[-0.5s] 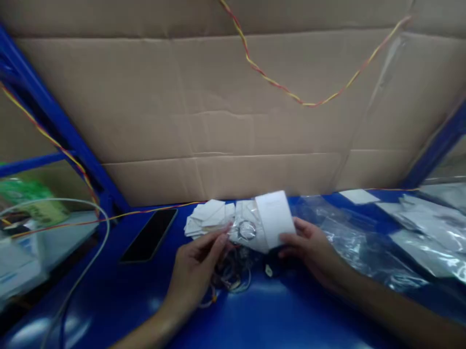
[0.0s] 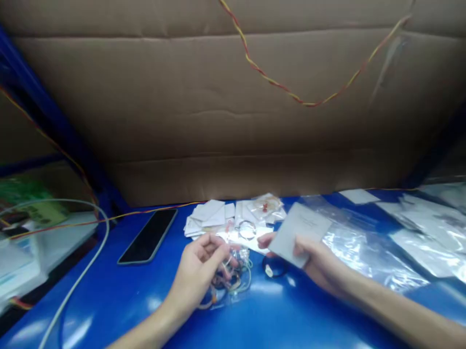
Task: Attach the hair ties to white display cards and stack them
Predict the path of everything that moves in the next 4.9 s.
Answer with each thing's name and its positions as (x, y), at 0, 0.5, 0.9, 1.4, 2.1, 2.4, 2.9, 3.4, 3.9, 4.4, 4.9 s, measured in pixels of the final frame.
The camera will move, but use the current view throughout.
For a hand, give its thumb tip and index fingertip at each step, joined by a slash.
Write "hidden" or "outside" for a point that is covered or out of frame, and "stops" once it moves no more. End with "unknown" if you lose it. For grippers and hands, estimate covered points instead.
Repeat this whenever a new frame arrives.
white display card: (299, 234) (298, 242) (293, 247) (267, 254) (268, 270) (271, 246) (270, 238) (271, 239) (269, 240) (272, 245) (273, 240)
clear plastic sleeve: (225, 283) (227, 278) (228, 286) (236, 284) (238, 310) (240, 308) (243, 307) (244, 310) (244, 308) (247, 293) (252, 287)
left hand: (236, 241)/(228, 253) (242, 250)/(238, 249) (243, 246)/(243, 252) (257, 261)/(261, 271) (260, 263)/(259, 280) (258, 264)/(257, 281) (260, 271)/(259, 291) (258, 269)/(257, 291) (258, 270)/(256, 294) (256, 266)/(254, 286) (258, 268)/(254, 290)
right hand: (290, 252)/(269, 244) (295, 241)/(278, 251) (283, 233)/(274, 249) (276, 261)/(259, 239) (276, 289)/(273, 277) (269, 259)/(269, 250) (271, 250)/(271, 250) (272, 252)/(264, 251) (271, 255)/(266, 254) (272, 256)/(276, 261) (272, 249)/(274, 251)

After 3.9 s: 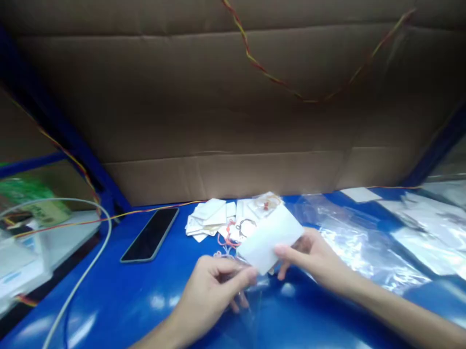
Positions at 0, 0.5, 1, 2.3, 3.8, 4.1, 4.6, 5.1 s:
white display card: (270, 238) (274, 244) (274, 239) (274, 241) (263, 246) (249, 283) (241, 299) (225, 273)
clear plastic sleeve: (245, 305) (249, 291) (254, 285) (253, 292) (238, 274) (242, 277) (244, 292) (231, 271)
left hand: (260, 269)/(257, 292) (257, 264)/(256, 284) (260, 266)/(256, 288) (261, 274)/(257, 299) (257, 265)/(256, 282) (257, 265)/(260, 278) (255, 260)/(257, 259) (232, 232)/(233, 229)
right hand: (273, 254)/(267, 253) (273, 254)/(277, 260) (273, 247)/(275, 249) (274, 245)/(275, 250) (276, 241)/(271, 222) (272, 267)/(262, 254) (267, 285)/(253, 268) (269, 296)/(260, 277)

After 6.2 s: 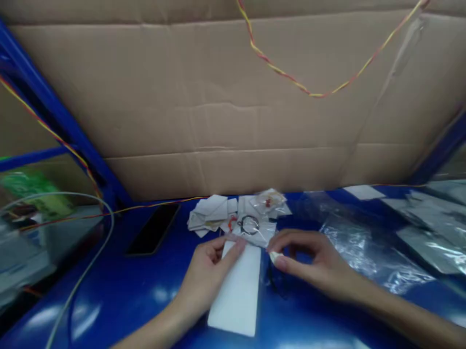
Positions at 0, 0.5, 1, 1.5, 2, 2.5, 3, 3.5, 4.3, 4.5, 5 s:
white display card: (237, 289) (246, 309) (247, 314) (245, 315) (244, 316) (249, 316) (253, 320) (249, 319) (245, 321) (245, 320) (245, 325)
clear plastic sleeve: (239, 281) (247, 302) (248, 307) (247, 308) (246, 310) (250, 310) (254, 313) (250, 313) (247, 314) (247, 313) (247, 318)
black hair tie with white charm: (275, 262) (270, 261) (265, 265) (265, 268) (265, 277) (264, 273) (263, 270) (264, 271) (265, 273) (266, 275) (261, 277)
left hand: (250, 242)/(248, 250) (266, 268)/(262, 280) (270, 281)/(261, 291) (271, 286)/(263, 293) (272, 285)/(254, 299) (272, 280)/(262, 291) (264, 265)/(261, 287) (260, 261)/(261, 283) (259, 259)/(260, 279) (259, 260)/(260, 279) (261, 266)/(261, 286)
right hand: (271, 262)/(270, 263) (267, 270)/(262, 263) (266, 269)/(258, 267) (268, 273)/(258, 270) (270, 283)/(256, 281) (271, 292)/(257, 278) (269, 290)/(257, 285) (268, 294)/(256, 286) (268, 303)/(260, 280) (266, 299)/(259, 284) (267, 289)/(262, 295)

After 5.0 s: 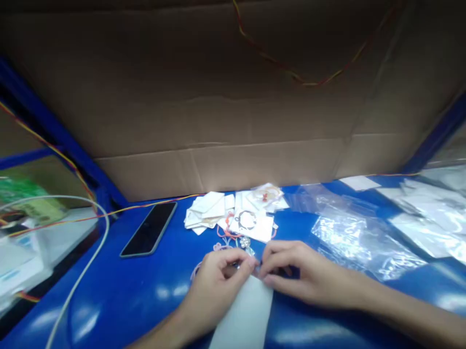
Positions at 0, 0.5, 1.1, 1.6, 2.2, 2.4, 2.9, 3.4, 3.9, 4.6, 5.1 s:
white display card: (244, 318) (244, 317) (246, 321) (247, 324) (247, 326) (247, 326) (247, 325) (248, 324) (248, 325) (241, 332) (243, 331)
clear plastic sleeve: (245, 311) (245, 310) (248, 314) (249, 317) (249, 319) (249, 320) (249, 318) (249, 317) (249, 318) (243, 325) (244, 324)
left hand: (258, 260)/(259, 279) (259, 260)/(259, 281) (261, 270)/(260, 291) (262, 270)/(261, 294) (263, 271)/(261, 296) (263, 271)/(261, 296) (263, 271)/(259, 296) (262, 273)/(261, 295) stops
right hand: (264, 283)/(259, 288) (264, 282)/(258, 284) (266, 290)/(262, 293) (268, 292)/(263, 298) (268, 292)/(263, 297) (269, 293)/(263, 299) (268, 292)/(264, 298) (267, 292)/(265, 298) (266, 292)/(265, 297) stops

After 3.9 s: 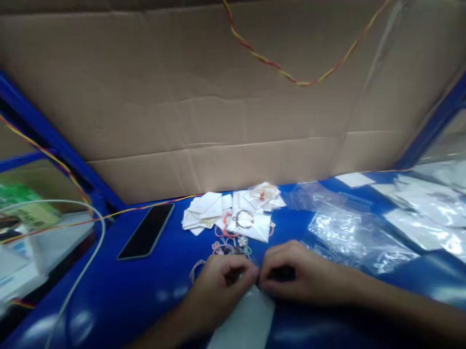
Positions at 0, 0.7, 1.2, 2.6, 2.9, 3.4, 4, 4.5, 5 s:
white display card: (245, 323) (239, 330) (241, 329) (238, 336) (240, 323) (240, 310) stops
clear plastic sleeve: (247, 316) (241, 323) (242, 322) (240, 328) (241, 315) (242, 301) stops
black hair tie with white charm: hidden hidden hidden hidden (261, 271) (263, 259) (259, 256) stops
left hand: (260, 270)/(259, 293) (257, 271)/(261, 289) (259, 270)/(259, 291) (260, 269)/(258, 291) (253, 258)/(255, 275) (244, 248)/(249, 259) stops
right hand: (263, 290)/(262, 295) (263, 289)/(262, 293) (264, 289)/(263, 292) (265, 290)/(263, 293) (263, 286)/(257, 281) (261, 274)/(253, 261) (264, 264)/(262, 258) (259, 266)/(254, 259) (261, 257)/(255, 253)

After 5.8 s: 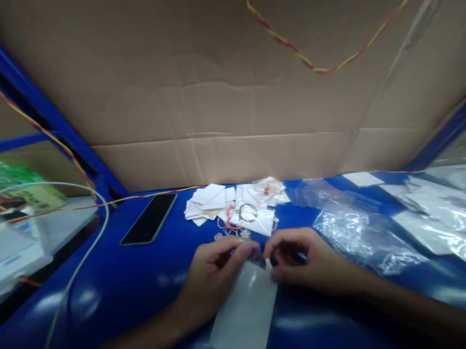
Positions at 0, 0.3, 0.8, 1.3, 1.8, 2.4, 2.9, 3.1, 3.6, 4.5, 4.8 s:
white display card: (245, 308) (242, 304) (243, 307) (244, 317) (243, 323) (249, 316) (245, 314) (246, 312) (245, 316) (245, 304) (246, 302)
clear plastic sleeve: (246, 301) (244, 296) (245, 299) (246, 309) (245, 315) (250, 308) (247, 307) (248, 305) (247, 308) (247, 296) (248, 293)
black hair tie with white charm: (266, 262) (264, 254) (265, 255) (264, 261) (265, 270) (265, 265) (265, 265) (265, 258) (266, 257) (270, 247) (275, 238)
left hand: (251, 245)/(259, 255) (251, 240)/(257, 252) (252, 243)/(259, 254) (263, 257)/(267, 275) (265, 262)/(270, 280) (261, 253)/(265, 266) (259, 251)/(262, 267) (257, 248)/(260, 264) (256, 248)/(261, 262) (247, 239)/(253, 248) (248, 240)/(253, 250)
right hand: (266, 282)/(264, 266) (264, 267)/(262, 258) (264, 267)/(259, 259) (264, 278)/(266, 280) (266, 285)/(266, 288) (269, 280)/(266, 277) (273, 303)/(254, 255) (269, 268)/(260, 251) (265, 259)/(262, 251) (265, 250)/(261, 244) (269, 248)/(274, 234)

